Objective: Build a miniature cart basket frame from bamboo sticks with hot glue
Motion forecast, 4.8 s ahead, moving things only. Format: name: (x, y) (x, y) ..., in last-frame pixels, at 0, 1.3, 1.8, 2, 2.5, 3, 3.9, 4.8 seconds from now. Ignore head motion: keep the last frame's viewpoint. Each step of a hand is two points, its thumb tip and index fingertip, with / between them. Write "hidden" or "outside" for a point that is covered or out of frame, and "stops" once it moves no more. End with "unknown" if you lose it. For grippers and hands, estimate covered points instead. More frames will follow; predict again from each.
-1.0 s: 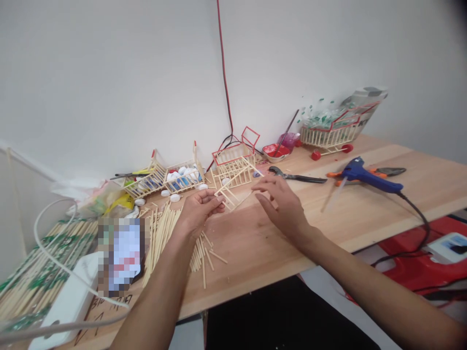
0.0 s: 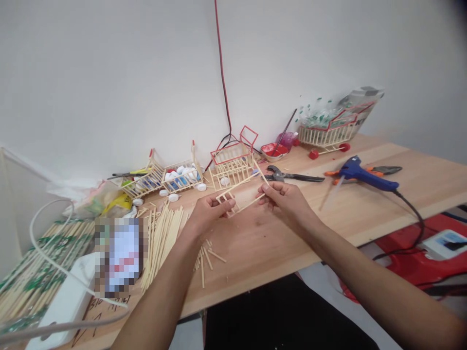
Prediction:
ladder-like bamboo stick frame: (243, 192) (248, 186) (248, 185) (248, 185) (251, 183) (254, 181) (254, 182) (245, 190)
left hand: (237, 202)/(235, 198) (229, 193)/(228, 190) (232, 199)/(228, 197) (228, 195)/(227, 195) (215, 188)/(217, 180) (217, 191)/(219, 183) (198, 176)/(202, 197) (226, 193)/(226, 192)
right hand: (261, 184)/(260, 193) (267, 181)/(264, 187) (267, 181)/(265, 187) (266, 182)/(264, 188) (268, 180)/(265, 186) (271, 178)/(269, 184) (271, 177)/(268, 185) (263, 183)/(262, 190)

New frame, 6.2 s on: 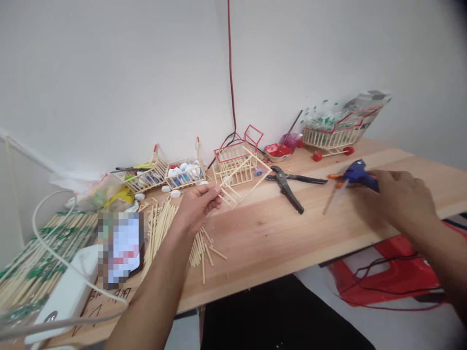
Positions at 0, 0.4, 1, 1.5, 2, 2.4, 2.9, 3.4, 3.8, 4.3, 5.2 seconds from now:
blue hot glue gun: (360, 176) (364, 176) (350, 187) (282, 209) (277, 205) stops
right hand: (363, 182)/(370, 173) (365, 180)/(382, 170) (330, 201)/(324, 203) (278, 223)/(283, 236) (275, 218)/(290, 239) (276, 218)/(287, 236) (276, 218)/(289, 236) (276, 218)/(287, 234) (275, 218)/(287, 235) (276, 218)/(287, 235) (277, 216)/(279, 224)

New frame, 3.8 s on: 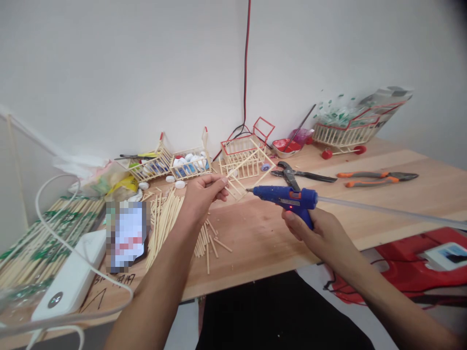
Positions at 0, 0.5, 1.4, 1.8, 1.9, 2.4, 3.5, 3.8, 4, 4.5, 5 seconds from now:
blue hot glue gun: (290, 199) (292, 200) (292, 198) (289, 201) (288, 202) (284, 202) (323, 187) (416, 145) (366, 160) (380, 177) (378, 176)
right hand: (285, 213)/(296, 231) (286, 213)/(296, 231) (287, 211)/(288, 219) (285, 214)/(286, 222) (284, 216)/(285, 224) (280, 214)/(282, 222) (310, 202)/(302, 211) (380, 164)/(362, 169) (352, 170)/(363, 166) (377, 181)/(391, 177) (379, 189)/(393, 176)

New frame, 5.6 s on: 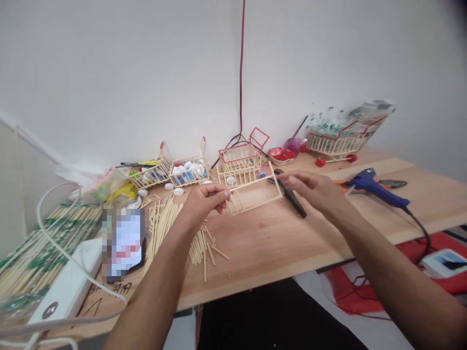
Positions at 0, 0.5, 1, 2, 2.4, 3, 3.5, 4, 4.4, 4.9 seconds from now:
ladder-like bamboo stick frame: (255, 192) (251, 194) (254, 192) (253, 186) (260, 179) (268, 172) (263, 174) (259, 175) (261, 175) (258, 177)
left hand: (234, 194)/(232, 195) (228, 186)/(228, 192) (232, 193)/(229, 188) (231, 187)/(230, 195) (220, 186)/(215, 181) (211, 191)/(214, 189) (210, 194)/(215, 194) (202, 208)/(207, 208) (210, 223)/(210, 212) (196, 219)/(201, 221)
right hand: (286, 179)/(280, 180) (265, 188)/(261, 195) (270, 185)/(265, 193) (265, 193)/(266, 202) (269, 188)/(271, 198) (275, 181)/(274, 191) (271, 181)/(271, 191) (265, 185)/(266, 192) (268, 187)/(267, 194) (265, 189)/(266, 196)

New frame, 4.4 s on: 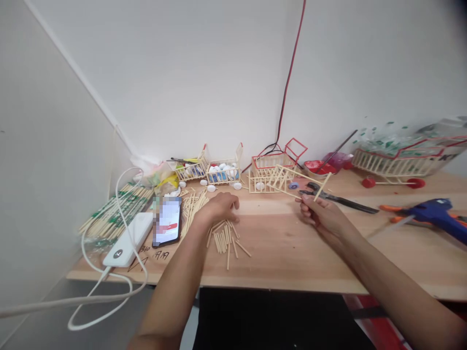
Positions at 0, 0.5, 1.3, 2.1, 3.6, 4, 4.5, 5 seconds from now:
ladder-like bamboo stick frame: (295, 183) (291, 184) (289, 185) (287, 186) (230, 170) (241, 176) (242, 175) (238, 173)
short bamboo stick: hidden (233, 215) (249, 207) (270, 217) (259, 221) (261, 219) (262, 218) (274, 198)
left hand: (236, 220)/(237, 210) (225, 212)/(229, 216) (249, 208)/(252, 207) (274, 211)/(277, 214) (248, 184)/(251, 182) (248, 189)/(250, 188) (248, 190)/(249, 187) (248, 190)/(246, 185)
right hand: (301, 196)/(298, 203) (297, 197)/(297, 205) (298, 196)/(298, 205) (295, 195)/(293, 204) (265, 217)/(264, 217) (266, 218)/(269, 220) (264, 222)/(267, 221) (278, 199)/(275, 199)

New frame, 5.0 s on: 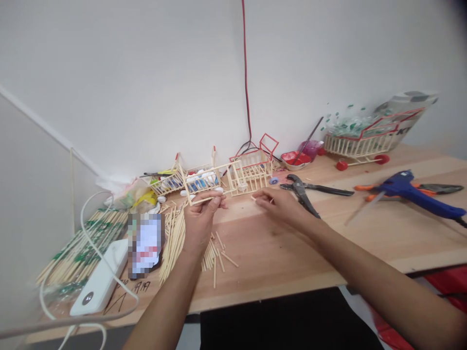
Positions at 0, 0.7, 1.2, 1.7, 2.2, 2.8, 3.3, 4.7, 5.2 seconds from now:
ladder-like bamboo stick frame: (209, 183) (233, 189) (239, 190) (242, 188) (242, 208) (241, 212) (240, 213) (228, 211) (234, 206)
short bamboo stick: (255, 199) (266, 179) (267, 181) (267, 182) hidden hidden hidden hidden hidden
left hand: (221, 199)/(220, 194) (236, 205)/(238, 202) (243, 208)/(243, 203) (229, 198)/(230, 195) (231, 199)/(234, 201) (232, 204)/(234, 202) (235, 205)/(238, 206) (220, 203)/(221, 211) (225, 199)/(228, 207)
right hand: (258, 200)/(256, 201) (266, 182)/(263, 184) (264, 184)/(264, 189) (264, 186)/(272, 194) (259, 194)/(267, 198) (256, 198)/(265, 203) (262, 190)/(264, 190) stops

